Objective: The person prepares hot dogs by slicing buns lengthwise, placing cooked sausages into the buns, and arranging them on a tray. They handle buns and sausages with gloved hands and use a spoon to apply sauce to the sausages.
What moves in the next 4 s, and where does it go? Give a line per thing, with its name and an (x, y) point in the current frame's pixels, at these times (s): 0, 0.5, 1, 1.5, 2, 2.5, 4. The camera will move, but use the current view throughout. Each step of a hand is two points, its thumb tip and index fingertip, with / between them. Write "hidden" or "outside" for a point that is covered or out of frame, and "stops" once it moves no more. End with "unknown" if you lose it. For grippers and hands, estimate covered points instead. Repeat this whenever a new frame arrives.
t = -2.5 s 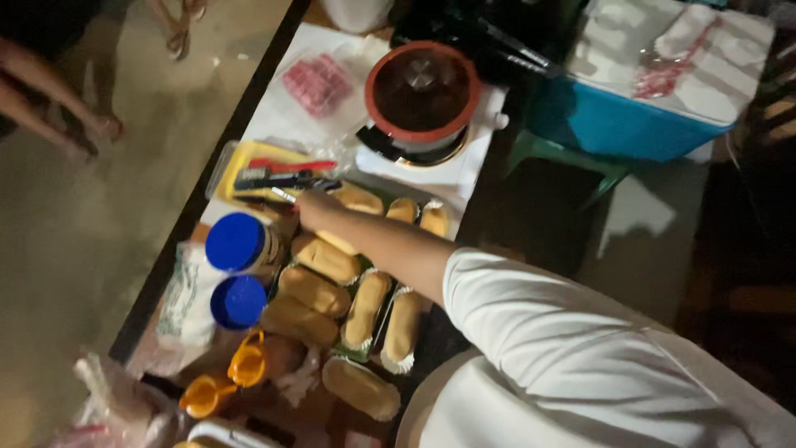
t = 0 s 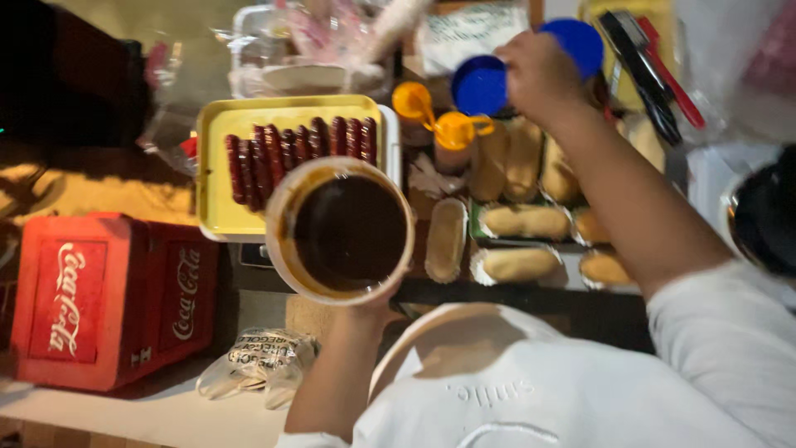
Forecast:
clear jar of dark sauce: hidden hidden (402, 177) (412, 191) (432, 199) (458, 181) (519, 82)
blue jar lid: (480, 86) (481, 98) (431, 3) (365, 153) (379, 173) (467, 147) (535, 22)
right hand: (518, 70)/(504, 62) (457, 71)/(459, 72) (468, 13)/outside (376, 245)/(337, 145) (393, 254)/(314, 119) (429, 153)/(441, 65) (517, 80)/outside

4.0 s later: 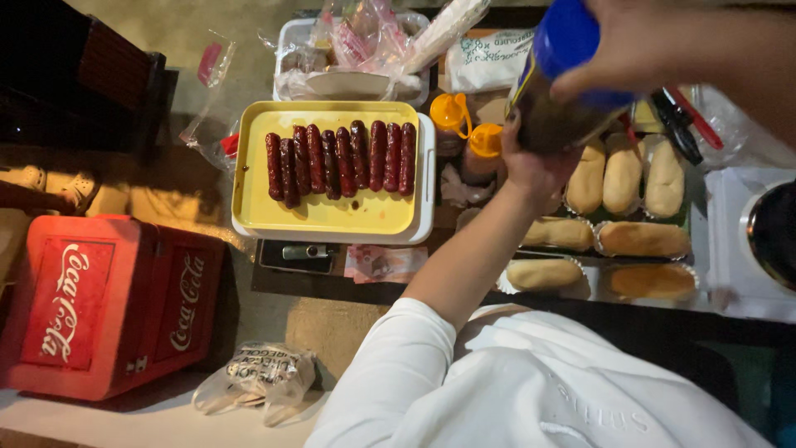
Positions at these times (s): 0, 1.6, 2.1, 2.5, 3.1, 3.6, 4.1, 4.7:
clear jar of dark sauce: (557, 102) (497, 110) stops
blue jar lid: (582, 47) (496, 83) stops
left hand: (515, 117)/(555, 87) (268, 235)/(251, 195) (258, 220)/(313, 167) (344, 223)/(388, 179) (549, 252)/(542, 173) (520, 210)/(526, 211) (593, 216)/(601, 202) (595, 255)/(594, 230)
right hand: (562, 98)/(579, 8) (472, 115)/(487, 44) (564, 143)/(587, 99) (712, 144)/(728, 131) (674, 202)/(688, 182) (675, 229)/(659, 203) (673, 208)/(633, 188) (625, 196)/(645, 155)

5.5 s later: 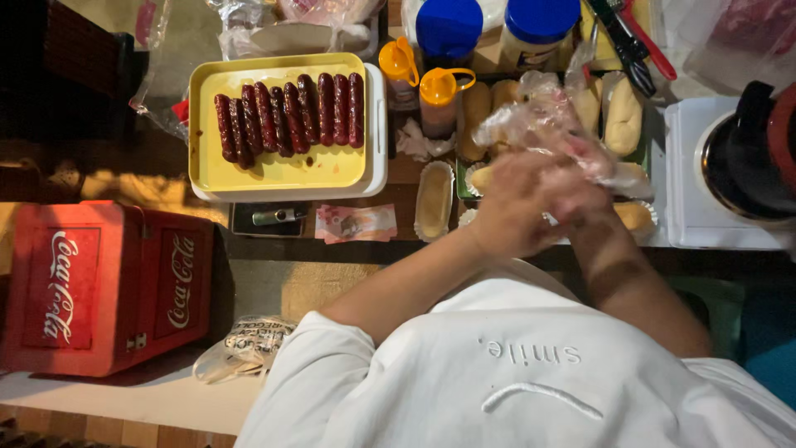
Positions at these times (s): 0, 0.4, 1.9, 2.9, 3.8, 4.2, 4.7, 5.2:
left hand: (564, 220)/(571, 186) (553, 181)/(556, 153) (532, 270)/(538, 261) (523, 291)/(528, 276) (430, 217)/(430, 205) (431, 228)/(430, 209) (429, 225)/(428, 207) (439, 216)/(438, 208)
right hand: (569, 134)/(548, 89) (561, 138)/(544, 117) (598, 197)/(586, 169) (499, 180)/(493, 147) (444, 223)/(458, 167) (443, 221)/(454, 182) (446, 220)/(443, 190) (443, 222)/(454, 196)

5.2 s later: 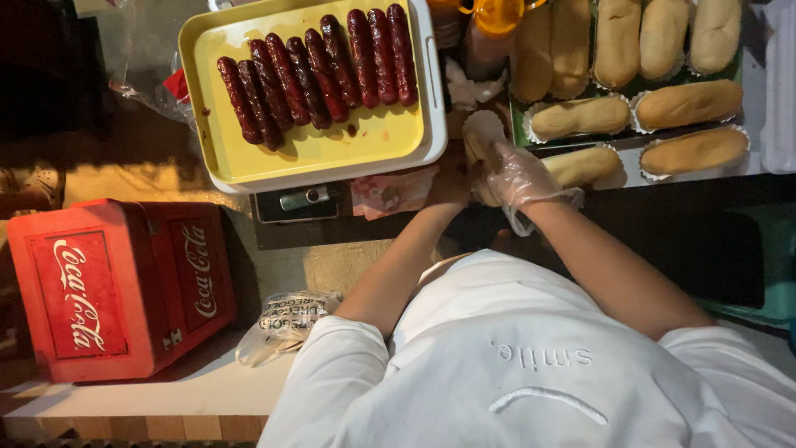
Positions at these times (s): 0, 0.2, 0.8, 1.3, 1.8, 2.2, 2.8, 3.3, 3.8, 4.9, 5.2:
hot dog bun: (580, 167) (580, 167) (580, 167) (580, 167) (580, 167) (580, 170) (589, 160) (605, 141) (583, 158) (564, 166) (562, 167)
left hand: (482, 168)/(477, 159) (483, 165)/(471, 157) (472, 157)/(459, 133) (482, 152)/(469, 112) (480, 159)/(464, 118) (476, 161)/(451, 137) (533, 209)/(530, 177) (544, 200)/(537, 166) (568, 167)/(552, 145) (555, 202)/(521, 163) (548, 213)/(540, 185)
right hand: (491, 174)/(498, 143) (495, 167)/(499, 135) (499, 150)/(505, 119) (501, 158)/(519, 106) (518, 156)/(523, 117) (570, 190)/(554, 154) (573, 183)/(561, 146) (592, 155)/(585, 124) (586, 173)/(565, 134) (575, 168)/(556, 139) (566, 158)/(557, 143)

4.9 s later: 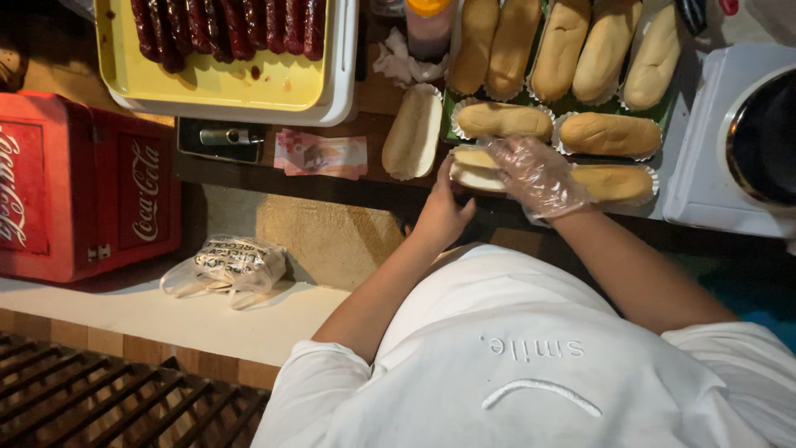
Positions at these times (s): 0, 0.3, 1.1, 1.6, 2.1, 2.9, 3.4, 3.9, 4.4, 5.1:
hot dog bun: (490, 171) (489, 172) (479, 177) stops
hot dog bun: (609, 183) (609, 183) (609, 183) (601, 187) (592, 185) (595, 208) (595, 200) (603, 195) (592, 194) (599, 195)
left hand: (475, 203)/(452, 157) (466, 213)/(465, 183) (467, 203)/(470, 175) (496, 204)/(499, 181) (537, 226)/(561, 201) (536, 232)/(555, 203) (546, 231)/(567, 197) (544, 235)/(581, 194) (543, 236)/(570, 202) (546, 234)/(567, 205)
right hand: (498, 174)/(486, 141) (493, 163)/(488, 145) (562, 185)/(558, 161) (595, 209)/(593, 169) (594, 204)/(593, 165) (599, 217)/(603, 190) (598, 208)/(599, 179) (608, 202)/(604, 174) (599, 205)/(599, 192) (610, 204)/(598, 192)

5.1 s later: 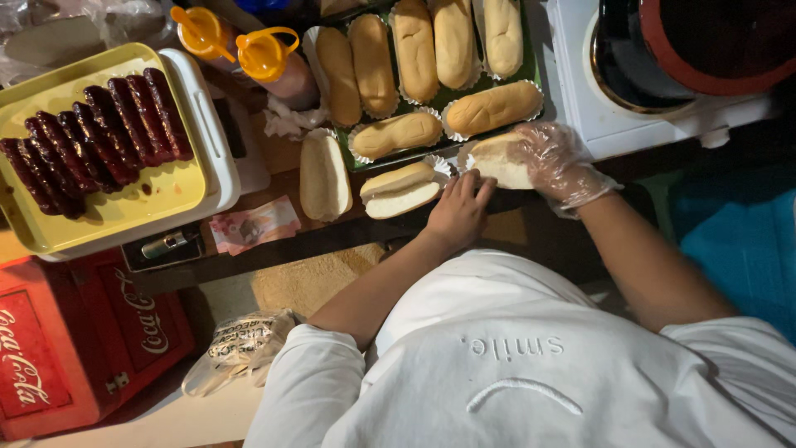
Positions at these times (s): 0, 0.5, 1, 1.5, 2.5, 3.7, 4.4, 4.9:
left hand: (482, 213)/(489, 179) (479, 211)/(483, 173) (479, 209)/(487, 170) (464, 194)/(475, 161) (471, 90)/(454, 70) (470, 119)/(461, 118) (485, 91)/(477, 73) (486, 103)/(478, 88)
right hand: (528, 163)/(513, 157) (525, 165)/(509, 158) (491, 128)/(480, 89) (495, 126)/(475, 86) (480, 115)/(485, 51) (495, 134)/(471, 91) (508, 88)/(496, 63) (494, 120)/(494, 57)

